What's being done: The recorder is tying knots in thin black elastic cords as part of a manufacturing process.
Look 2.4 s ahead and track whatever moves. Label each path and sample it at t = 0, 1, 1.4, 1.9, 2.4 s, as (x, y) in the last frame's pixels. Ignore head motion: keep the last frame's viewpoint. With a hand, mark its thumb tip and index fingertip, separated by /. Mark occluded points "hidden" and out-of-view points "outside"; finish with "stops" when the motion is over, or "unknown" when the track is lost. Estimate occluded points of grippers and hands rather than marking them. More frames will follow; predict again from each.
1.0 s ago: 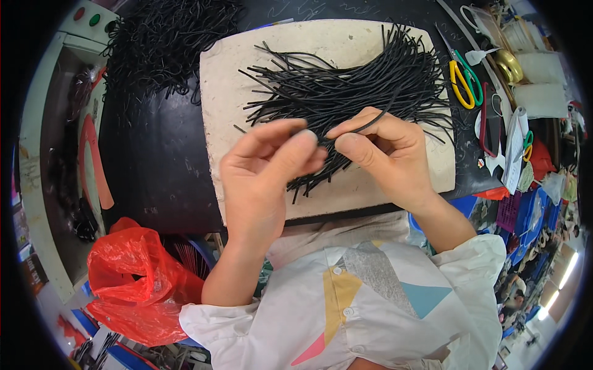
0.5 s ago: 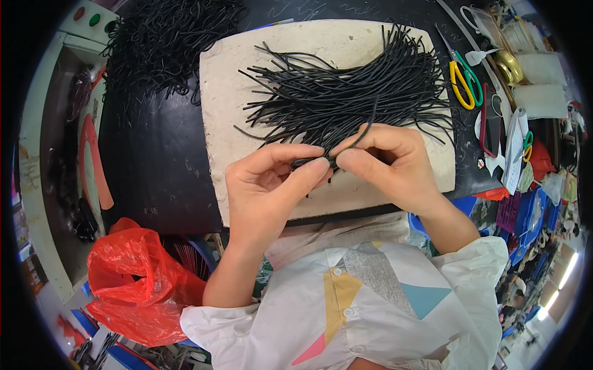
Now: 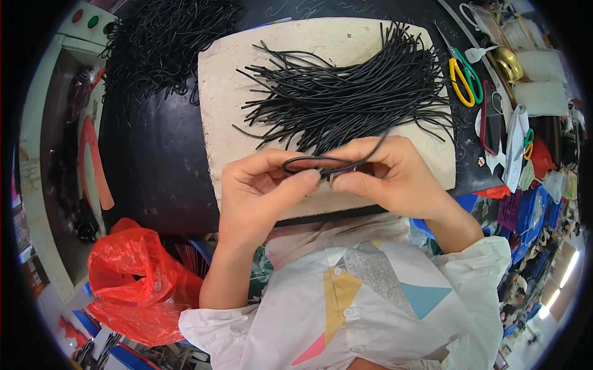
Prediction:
thin black elastic cord: (332, 169) (320, 164) (329, 171) (329, 189) (328, 196)
left hand: (308, 177)/(308, 155) (298, 161)/(298, 148) (316, 181)/(318, 162) (315, 182)/(312, 158) (337, 205)/(339, 193)
right hand: (340, 181)/(329, 167) (331, 170)/(325, 156) (341, 173)/(337, 171) (345, 176)/(350, 169) (324, 169)/(310, 139)

